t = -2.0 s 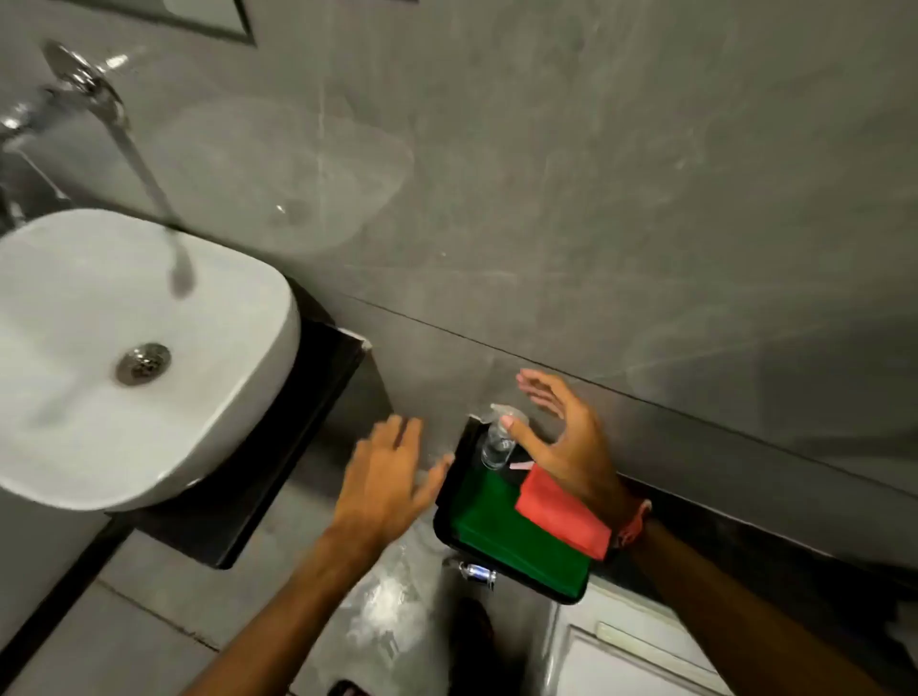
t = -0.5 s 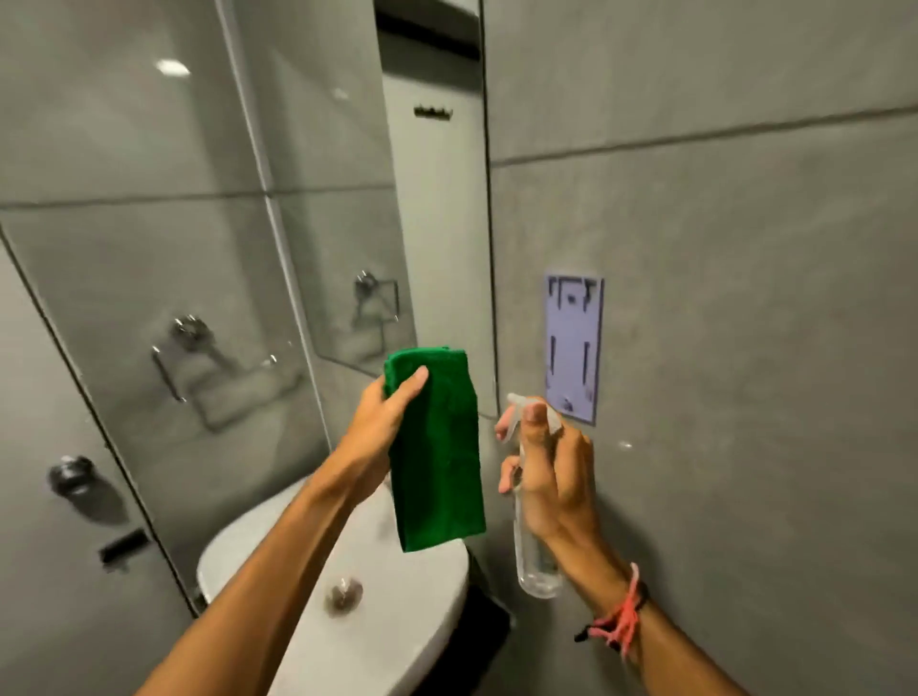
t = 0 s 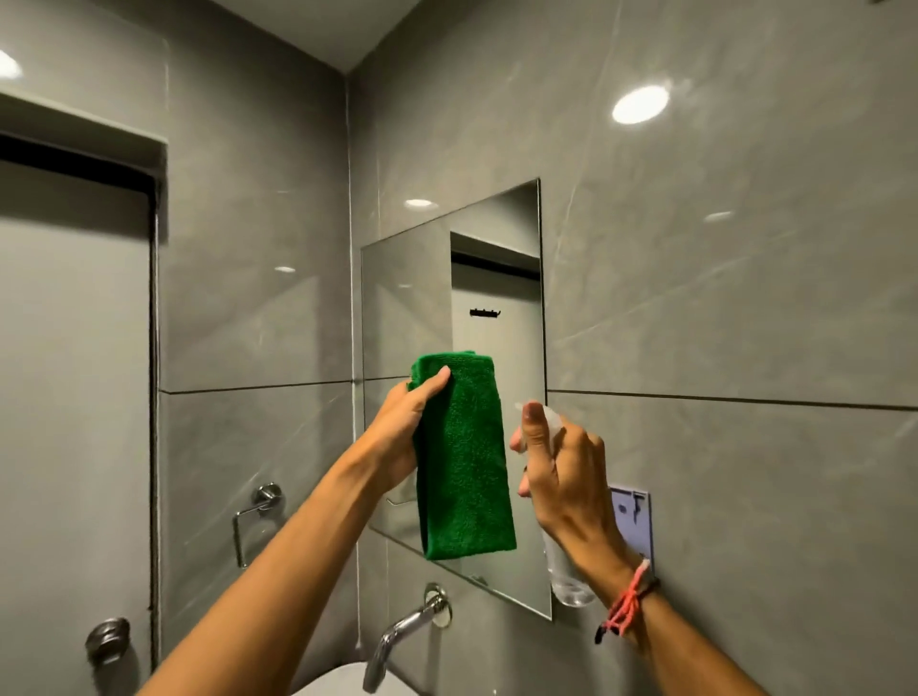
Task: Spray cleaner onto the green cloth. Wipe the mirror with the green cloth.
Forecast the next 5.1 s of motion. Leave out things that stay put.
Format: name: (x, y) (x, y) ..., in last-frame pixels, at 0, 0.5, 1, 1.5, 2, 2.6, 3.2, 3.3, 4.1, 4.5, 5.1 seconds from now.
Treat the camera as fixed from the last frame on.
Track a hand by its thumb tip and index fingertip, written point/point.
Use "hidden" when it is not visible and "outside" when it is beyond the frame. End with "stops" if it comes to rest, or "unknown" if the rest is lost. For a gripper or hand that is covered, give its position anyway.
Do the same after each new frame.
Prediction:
green cloth: (463, 456) (492, 482) outside outside outside (426, 505) (525, 238) (524, 240) (381, 420) (410, 518) (515, 239)
clear spray bottle: (562, 531) (616, 662) outside outside outside stops
left hand: (456, 372)/(472, 384) (476, 400)/(489, 407) (602, 634)/(624, 644) outside (580, 683)/(593, 680) (377, 453)/(423, 427) (547, 248)/(524, 205) (546, 248)/(525, 205) (376, 409)/(359, 404) (399, 504)/(382, 506) (533, 247)/(521, 205)
right hand: (536, 406)/(521, 457) (565, 541)/(566, 593) outside outside outside (431, 388)/(444, 385) (572, 281)/(574, 227) (568, 279)/(570, 228) (540, 270)/(543, 222) (539, 277)/(540, 230) (560, 253)/(566, 199)

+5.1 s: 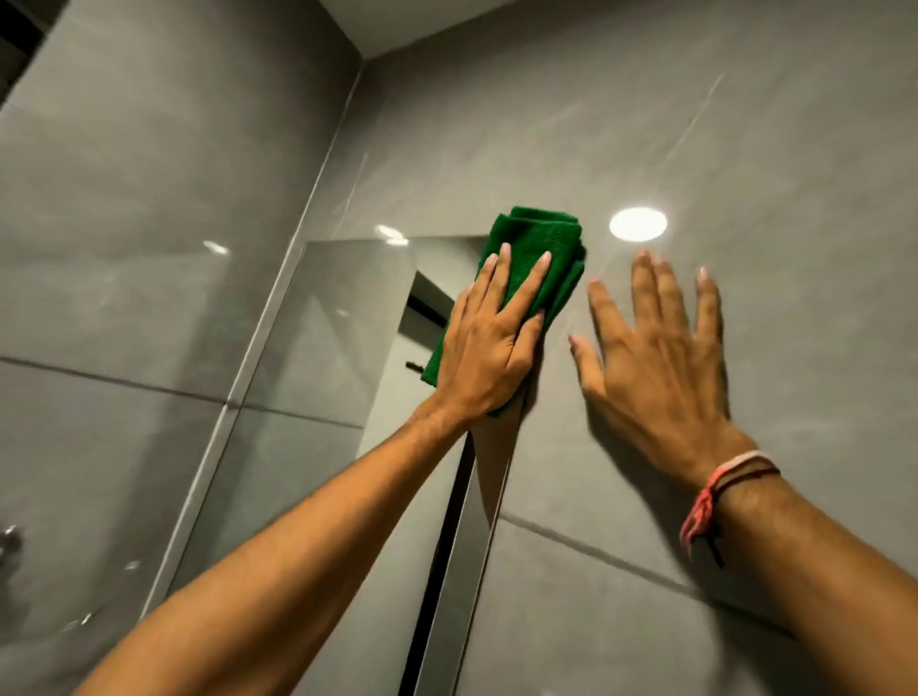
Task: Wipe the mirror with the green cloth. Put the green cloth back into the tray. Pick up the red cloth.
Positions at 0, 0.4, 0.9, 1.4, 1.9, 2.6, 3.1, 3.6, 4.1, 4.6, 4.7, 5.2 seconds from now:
green cloth: (516, 294) (251, 681) (399, 468) (648, 310) (823, 618) hidden hidden hidden hidden hidden hidden hidden
left hand: (534, 314)/(537, 255) (270, 664)/(233, 646) (424, 443)/(382, 417) (632, 323)/(603, 259) (664, 635)/(656, 563) unknown
right hand: (576, 332)/(601, 268) (526, 386)/(549, 322) (551, 404)/(570, 330) (664, 252)/(751, 235) outside unknown

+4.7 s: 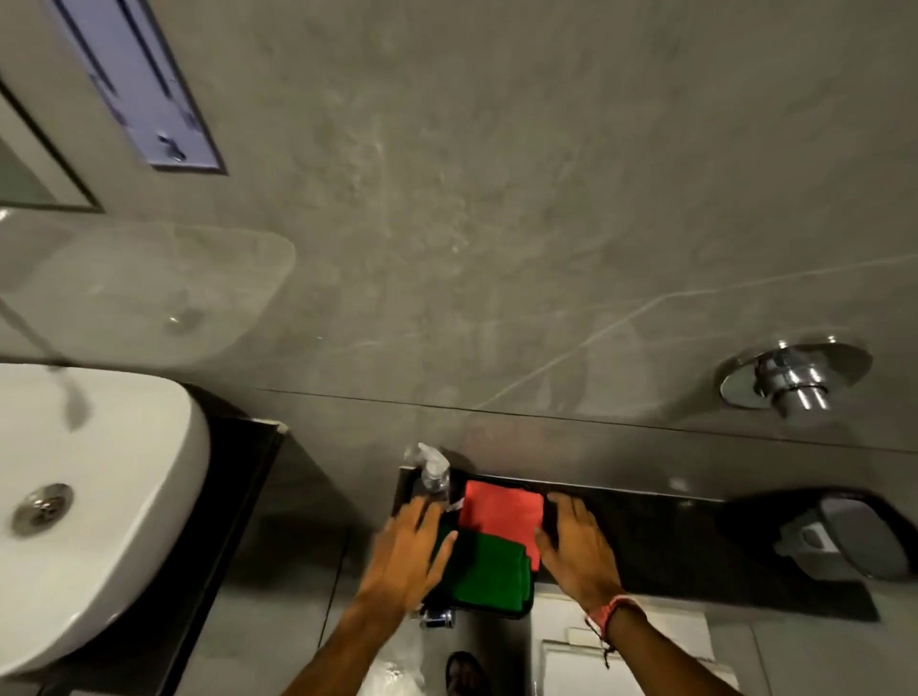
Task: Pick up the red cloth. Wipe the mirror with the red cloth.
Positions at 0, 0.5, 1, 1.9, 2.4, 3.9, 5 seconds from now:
red cloth: (502, 515) (505, 508) (486, 375) hidden hidden hidden hidden
left hand: (453, 531)/(444, 505) (487, 523)/(479, 487) (465, 394)/(416, 324) unknown
right hand: (536, 534)/(548, 505) (516, 525)/(521, 520) (515, 348)/(516, 301) unknown

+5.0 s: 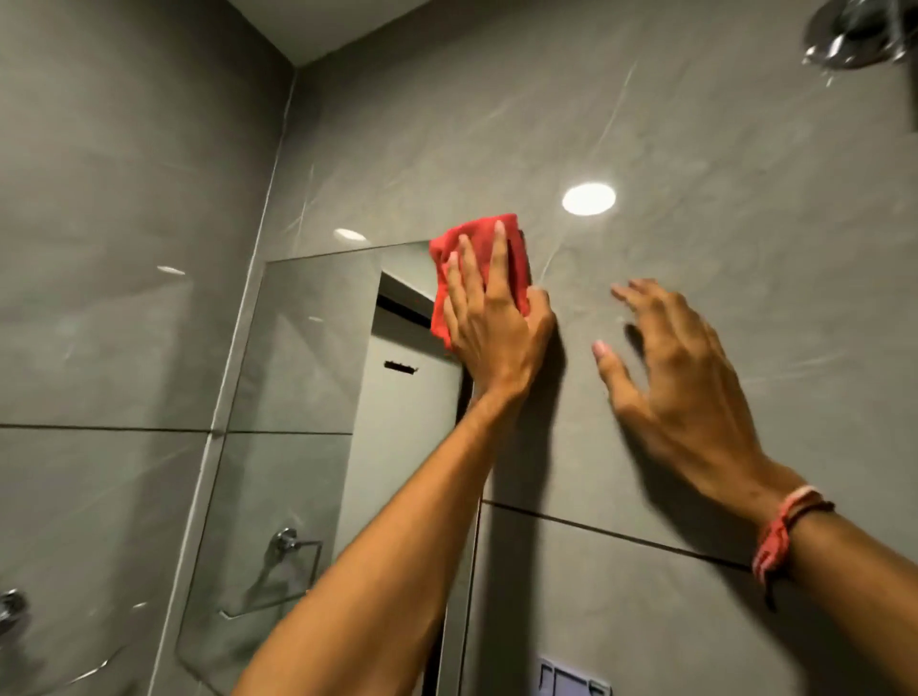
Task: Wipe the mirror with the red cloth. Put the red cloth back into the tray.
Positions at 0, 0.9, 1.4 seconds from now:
left hand: (535, 289)/(493, 228) outside unknown

